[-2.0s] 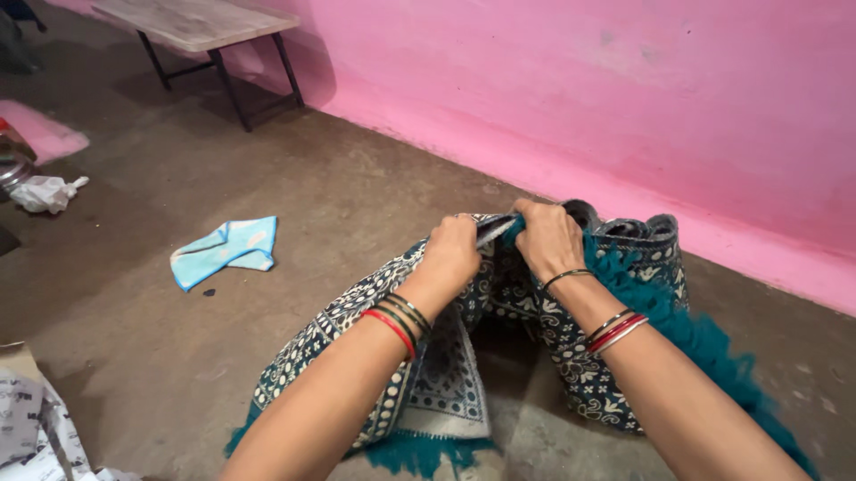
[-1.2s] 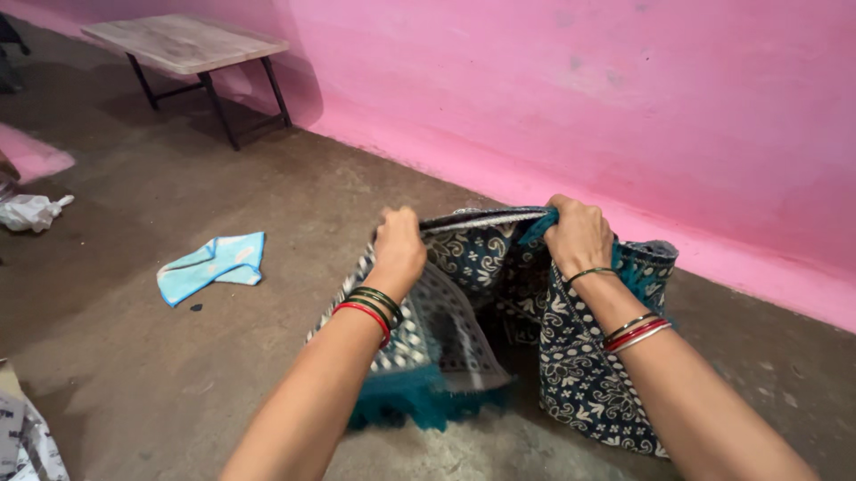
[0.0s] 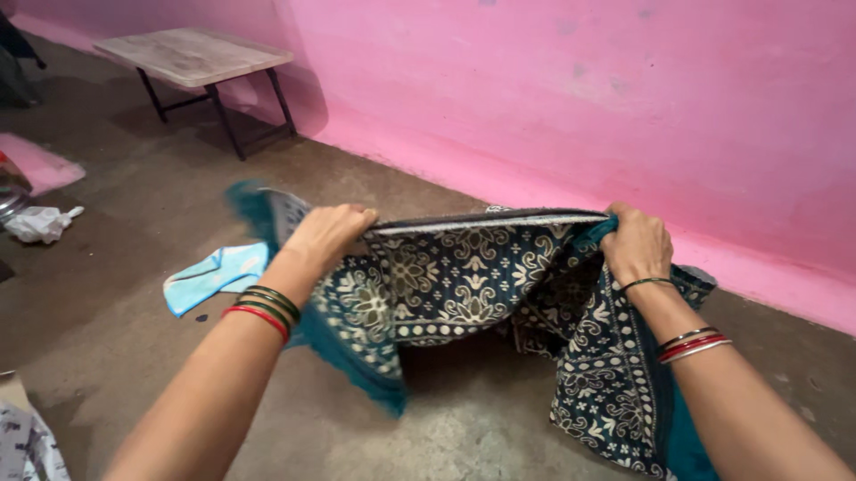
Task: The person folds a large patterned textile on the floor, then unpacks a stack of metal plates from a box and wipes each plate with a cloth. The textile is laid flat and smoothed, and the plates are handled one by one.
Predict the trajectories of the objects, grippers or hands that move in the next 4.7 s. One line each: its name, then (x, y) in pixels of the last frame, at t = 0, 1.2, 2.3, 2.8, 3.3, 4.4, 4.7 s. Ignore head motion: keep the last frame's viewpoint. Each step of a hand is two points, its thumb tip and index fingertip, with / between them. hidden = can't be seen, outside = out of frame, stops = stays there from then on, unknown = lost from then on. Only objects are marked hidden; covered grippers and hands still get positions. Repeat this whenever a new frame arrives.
teal patterned fringed textile: (502, 287) (506, 270) (534, 297) (589, 292) (568, 295) (554, 294) (540, 266)
left hand: (359, 234)/(368, 219) (308, 175)/(314, 161) (422, 268)/(423, 235) (392, 274)/(369, 255) (350, 222)/(354, 217) (385, 254)/(380, 257) (378, 198)/(388, 198)
right hand: (618, 231)/(610, 210) (663, 231)/(663, 218) (550, 188)/(531, 174) (681, 183)/(691, 155) (715, 227)/(714, 223) (489, 240)/(490, 239) (514, 311)/(557, 244)

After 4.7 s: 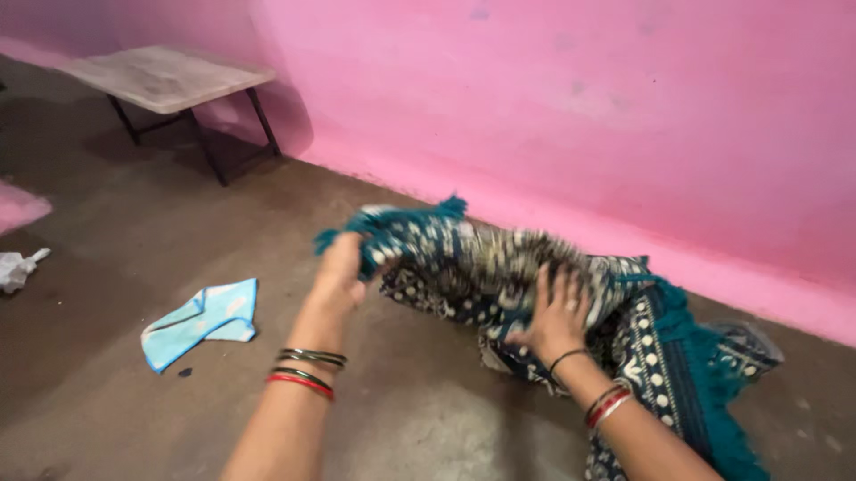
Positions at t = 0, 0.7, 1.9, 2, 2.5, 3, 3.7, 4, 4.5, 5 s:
teal patterned fringed textile: (535, 294) (519, 268) (474, 265) (468, 264) (473, 267) (479, 294) (456, 320) (452, 312) (427, 304) (434, 285)
left hand: (365, 231)/(375, 230) (333, 144)/(340, 133) (298, 209)/(301, 217) (300, 212)/(301, 224) (259, 230)/(269, 231) (281, 298)/(274, 292) (276, 313)/(268, 309) (315, 306)/(300, 307) (300, 300)/(287, 301) (276, 303)/(269, 301)
right hand: (510, 339)/(549, 269) (492, 320)/(545, 291) (478, 295)/(489, 270) (471, 294)/(493, 253) (572, 266)/(580, 258) (618, 267)/(620, 267) (451, 294)/(459, 291) (443, 274)/(450, 272) (401, 244)/(402, 244) (350, 255)/(371, 239)

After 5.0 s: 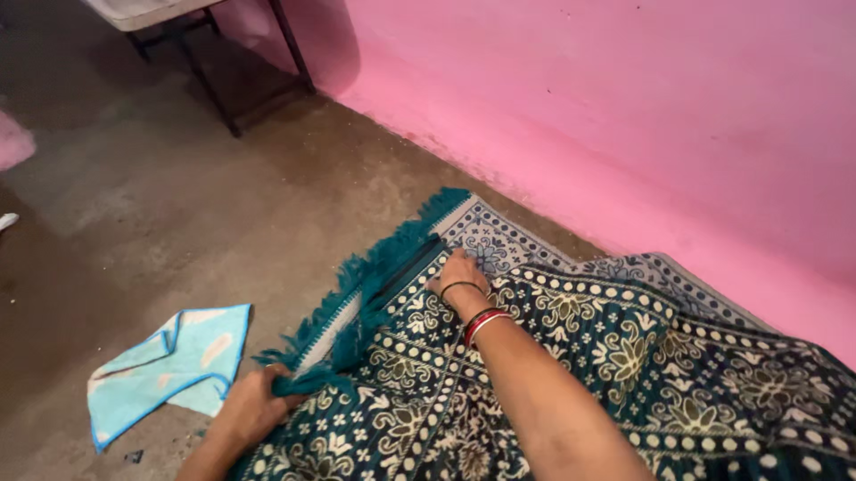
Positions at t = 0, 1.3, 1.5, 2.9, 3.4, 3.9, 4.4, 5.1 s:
teal patterned fringed textile: (575, 381) (469, 313) (432, 274) (514, 335) (508, 332) (511, 342) (518, 349) (500, 339)
left hand: (301, 396)/(291, 383) (264, 337)/(263, 326) (217, 237)/(191, 206) (465, 361)/(439, 319) (483, 360)/(456, 321) (312, 323)/(281, 331) (327, 327)/(318, 322) (244, 325)/(195, 313)
right hand: (426, 285)/(460, 253) (507, 188)/(524, 182) (472, 69)/(513, 23) (682, 311)/(705, 301) (723, 274)/(736, 263) (492, 376)/(503, 318) outside/(450, 411) (534, 450)/(514, 456)

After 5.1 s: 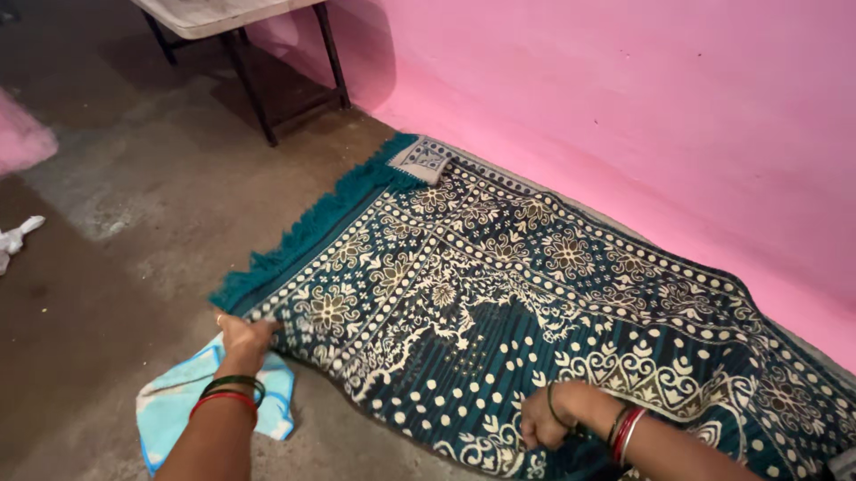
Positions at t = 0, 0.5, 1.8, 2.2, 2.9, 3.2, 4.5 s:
teal patterned fringed textile: (522, 341) (514, 359) (511, 312) (503, 310) (514, 331) (512, 334) (502, 328)
left hand: (277, 324)/(231, 312) (299, 272)/(300, 255) (378, 196)/(379, 182) (361, 162)/(359, 159) (405, 218)/(395, 196) (385, 212)/(365, 193) (339, 229)/(329, 223)
right hand: (556, 445)/(536, 452) (549, 289)/(539, 284) (582, 244)/(583, 244) (601, 199)/(604, 199) (519, 270)/(531, 244) (506, 270)/(525, 243) (533, 261)/(536, 262)

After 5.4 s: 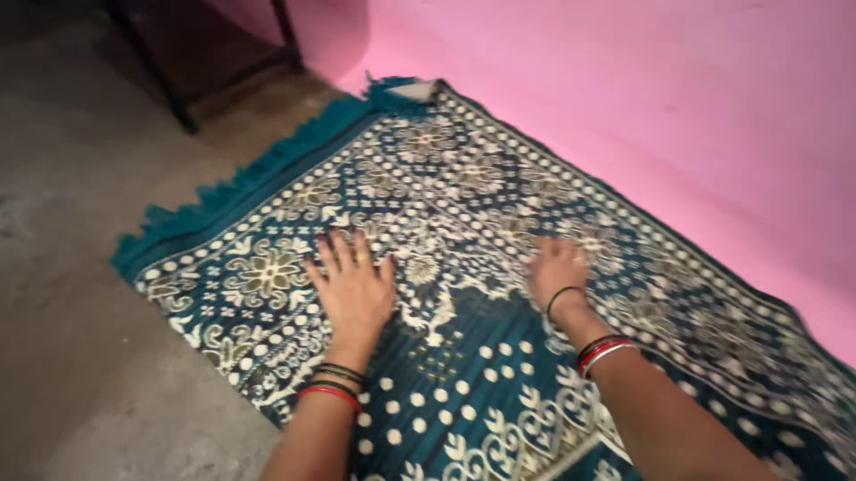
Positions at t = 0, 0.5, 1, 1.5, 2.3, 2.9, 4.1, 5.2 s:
teal patterned fringed textile: (488, 347) (583, 426) (568, 427) outside outside outside outside outside
left hand: (388, 259)/(353, 231) (403, 290)/(387, 262) (575, 389)/(550, 358) outside outside outside outside outside
right hand: (532, 258)/(536, 237) (851, 442)/(817, 413) outside outside outside outside unknown

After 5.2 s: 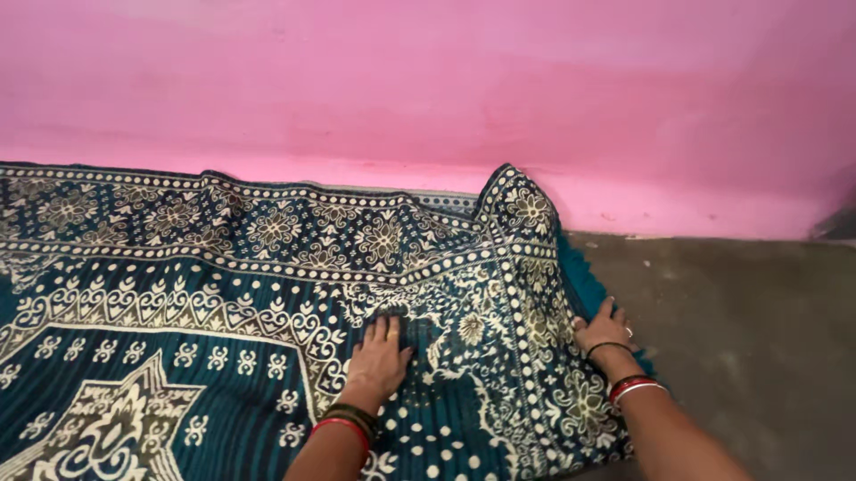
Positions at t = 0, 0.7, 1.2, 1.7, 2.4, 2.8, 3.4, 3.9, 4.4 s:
teal patterned fringed textile: (281, 334) (287, 331) (283, 323) (283, 324) (292, 322) (298, 321) (294, 311) (295, 325) (268, 345)
left hand: (412, 349)/(392, 314) (394, 354)/(372, 325) (408, 353)/(378, 319) (413, 356)/(381, 314) (412, 356)/(381, 314) (410, 361)/(376, 310) (407, 364)/(358, 313) (404, 369)/(360, 316) (315, 384)/(306, 353)
right hand: (576, 318)/(616, 294) (621, 333)/(647, 316) (581, 291)/(632, 277) (590, 260)/(611, 256) (550, 283)/(557, 262) (498, 302)/(491, 279) (555, 246)/(585, 231) (504, 311)/(522, 280) (401, 451)/(395, 399)

